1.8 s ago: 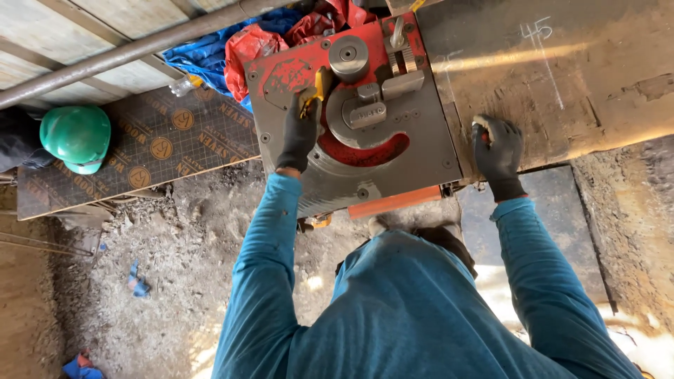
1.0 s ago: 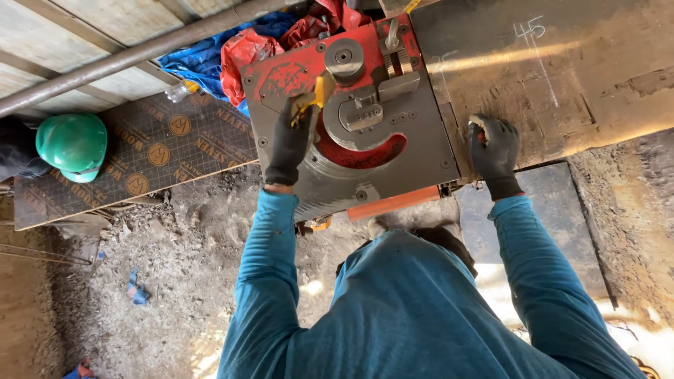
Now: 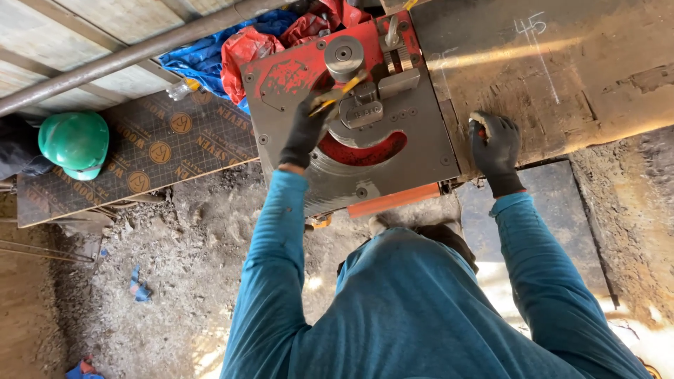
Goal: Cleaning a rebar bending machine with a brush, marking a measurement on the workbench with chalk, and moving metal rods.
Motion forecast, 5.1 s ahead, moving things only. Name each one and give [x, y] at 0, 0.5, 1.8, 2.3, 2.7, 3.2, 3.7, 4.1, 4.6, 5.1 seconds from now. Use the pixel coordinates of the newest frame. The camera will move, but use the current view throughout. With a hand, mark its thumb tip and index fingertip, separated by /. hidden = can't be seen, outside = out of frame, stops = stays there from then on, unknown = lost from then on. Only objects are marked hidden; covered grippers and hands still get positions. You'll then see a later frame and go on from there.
yellow-handled paintbrush: [344, 89] [291, 81] [292, 22] outside [362, 32] [315, 98] [332, 102] [321, 112] [312, 120] [297, 111]
left hand: [337, 101]/[335, 95] [289, 90]/[283, 84] [297, 30]/[299, 20] outside [357, 24]/[354, 27] [305, 101]/[305, 99] [317, 108]/[317, 103] [295, 117]/[294, 113] [295, 122]/[294, 115] [296, 118]/[291, 108]

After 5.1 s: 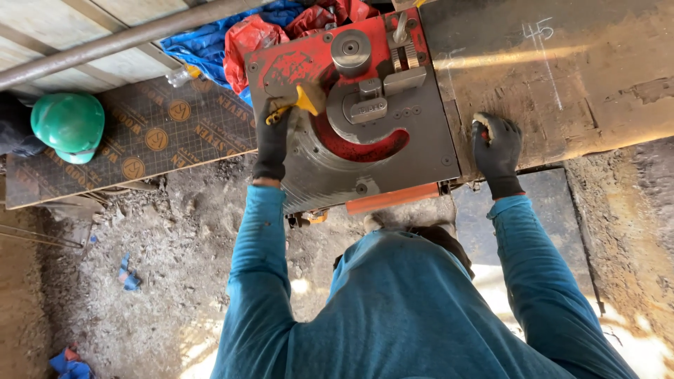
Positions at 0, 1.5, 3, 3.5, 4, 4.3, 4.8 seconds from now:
yellow-handled paintbrush: [301, 100] [303, 84] [384, 158] [389, 147] [393, 148] [393, 145] [387, 141]
left hand: [299, 107]/[295, 97] [318, 99]/[310, 95] [376, 162]/[377, 153] [391, 161]/[384, 150] [399, 171]/[398, 158] [400, 168]/[399, 154] [386, 143]/[385, 138]

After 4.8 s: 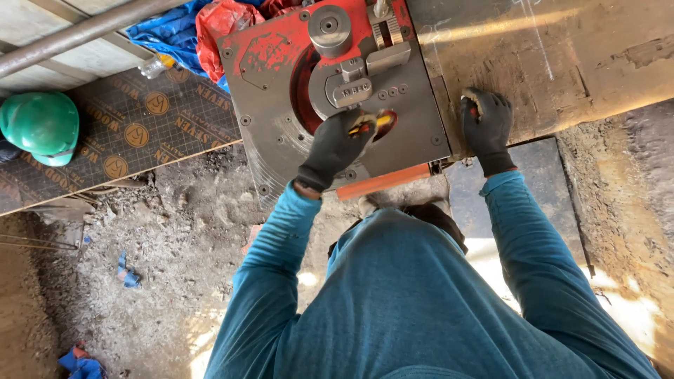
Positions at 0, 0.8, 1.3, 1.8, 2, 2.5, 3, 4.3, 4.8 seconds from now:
yellow-handled paintbrush: [373, 124] [347, 133] [344, 142] [348, 140] [305, 124] [327, 137] [320, 124] [305, 62] [309, 62]
left hand: [372, 126]/[370, 121] [346, 130]/[346, 126] [350, 169]/[352, 156] [356, 162]/[356, 151] [317, 143]/[313, 133] [318, 134]/[322, 127] [322, 108]/[319, 107] [314, 73]/[302, 71] [317, 67]/[309, 55]

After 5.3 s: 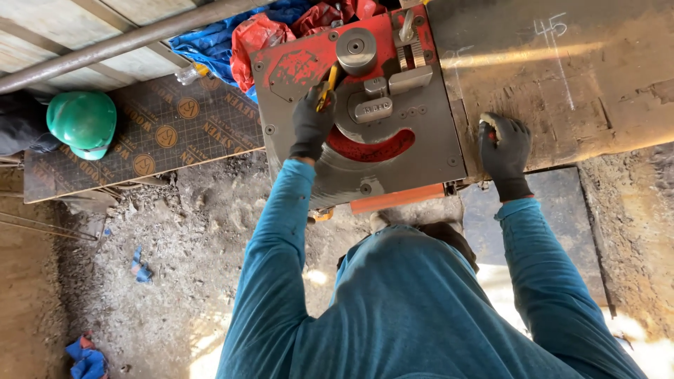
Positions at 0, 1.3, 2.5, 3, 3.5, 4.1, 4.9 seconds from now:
yellow-handled paintbrush: [331, 82] [332, 80] [314, 125] [313, 85] [327, 72] [331, 75] [322, 85]
left hand: [332, 95]/[324, 84] [331, 88]/[325, 80] [296, 116]/[294, 117] [303, 77]/[298, 76] [331, 75]/[324, 67] [331, 85]/[326, 77] [322, 92]/[318, 84]

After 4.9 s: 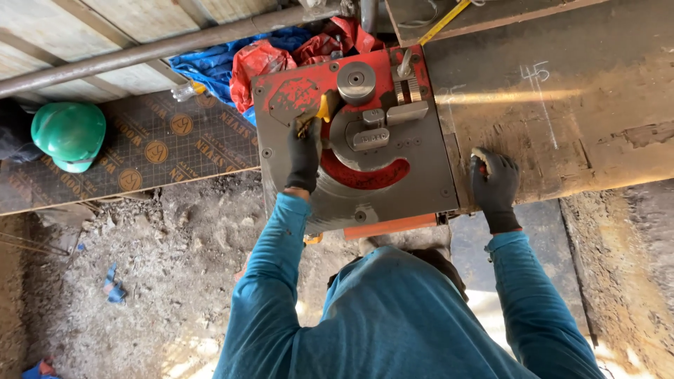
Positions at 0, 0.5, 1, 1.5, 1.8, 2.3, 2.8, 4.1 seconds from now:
yellow-handled paintbrush: [322, 109] [329, 109] [326, 108] [331, 103] [330, 104] [324, 103] [331, 108] [280, 103]
left hand: [322, 116]/[319, 108] [326, 127]/[325, 114] [320, 117]/[319, 109] [327, 120]/[326, 108] [326, 120]/[326, 109] [324, 119]/[323, 108] [332, 126]/[331, 114] [305, 123]/[305, 111]

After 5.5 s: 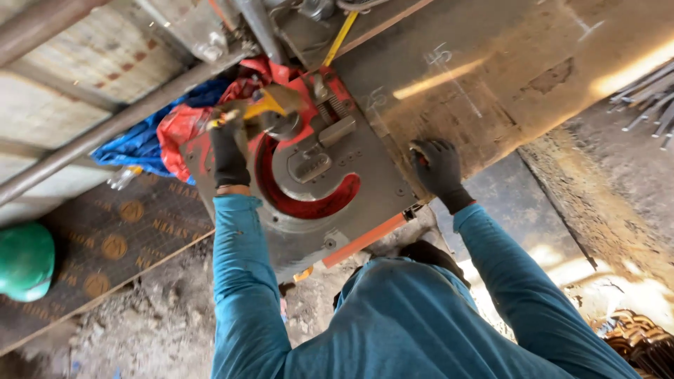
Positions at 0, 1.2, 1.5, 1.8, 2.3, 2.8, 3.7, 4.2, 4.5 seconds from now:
yellow-handled paintbrush: [263, 105] [301, 111] [330, 156] [273, 220] [303, 214] [542, 94] [421, 279] [434, 60] [434, 29]
small red marker with white tip: [421, 160] [425, 149] [418, 154] [423, 155] hidden hidden outside outside outside
left hand: [237, 105]/[232, 104] [303, 114]/[299, 108] [337, 159]/[333, 142] [268, 222]/[268, 218] [323, 217]/[313, 215] [578, 123]/[574, 116] [432, 266]/[432, 264] [454, 56]/[448, 50] [463, 10]/[449, 10]
right hand: [413, 153]/[409, 142] [421, 142]/[412, 136] [412, 150]/[408, 143] [414, 151]/[412, 144] [590, 143]/[593, 136] [673, 155]/[673, 150] outside outside outside

